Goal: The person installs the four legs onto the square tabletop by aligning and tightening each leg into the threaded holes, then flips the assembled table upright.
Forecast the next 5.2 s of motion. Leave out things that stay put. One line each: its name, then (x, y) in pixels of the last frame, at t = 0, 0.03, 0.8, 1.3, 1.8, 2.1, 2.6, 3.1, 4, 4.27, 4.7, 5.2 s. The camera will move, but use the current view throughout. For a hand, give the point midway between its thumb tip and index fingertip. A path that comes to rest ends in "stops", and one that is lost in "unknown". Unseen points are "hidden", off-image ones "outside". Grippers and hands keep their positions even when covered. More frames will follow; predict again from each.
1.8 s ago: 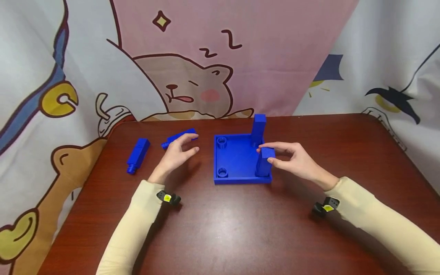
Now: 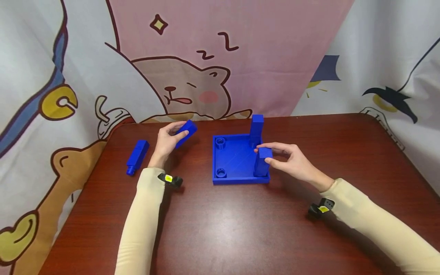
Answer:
blue threaded table leg: (184, 134) (184, 134) (207, 127) (217, 126) (220, 130) stops
left hand: (191, 127) (192, 126) (209, 117) (219, 116) (221, 122) (219, 124) (222, 121) (222, 118) (221, 119) (221, 118) (226, 117) (219, 118)

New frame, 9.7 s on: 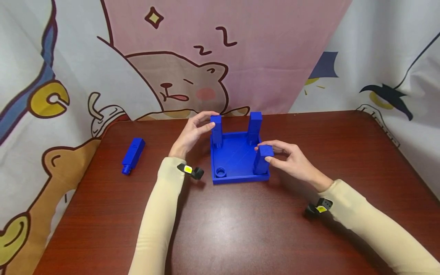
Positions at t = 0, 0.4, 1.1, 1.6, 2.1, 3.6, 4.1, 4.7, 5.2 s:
blue threaded table leg: (133, 155) (133, 155) (133, 155) (133, 155) (135, 155) (162, 146) (186, 146) (213, 145) (222, 152)
left hand: (221, 119) (220, 117) (188, 122) (151, 132) (139, 141) (163, 133) (188, 134) (213, 135) (222, 144)

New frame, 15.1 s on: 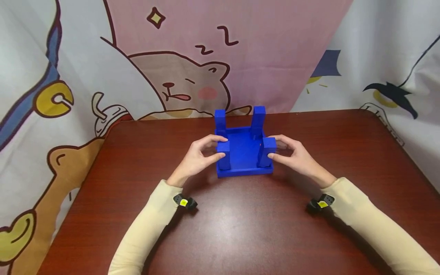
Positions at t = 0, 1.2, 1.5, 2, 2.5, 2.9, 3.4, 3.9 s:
blue square tabletop with legs: (243, 150) (241, 151) (241, 152) (241, 149) (248, 143) (252, 138) (246, 136) (240, 135)
blue threaded table leg: (223, 155) (213, 135) (211, 130) (209, 126) (217, 114) (219, 108) (218, 104) hidden
left hand: (230, 148) (215, 116) (210, 113) (208, 112) (218, 141) (226, 145) (218, 135) (212, 130)
right hand: (273, 148) (275, 144) (275, 145) (277, 135) (286, 128) (288, 123) (277, 129) (270, 128)

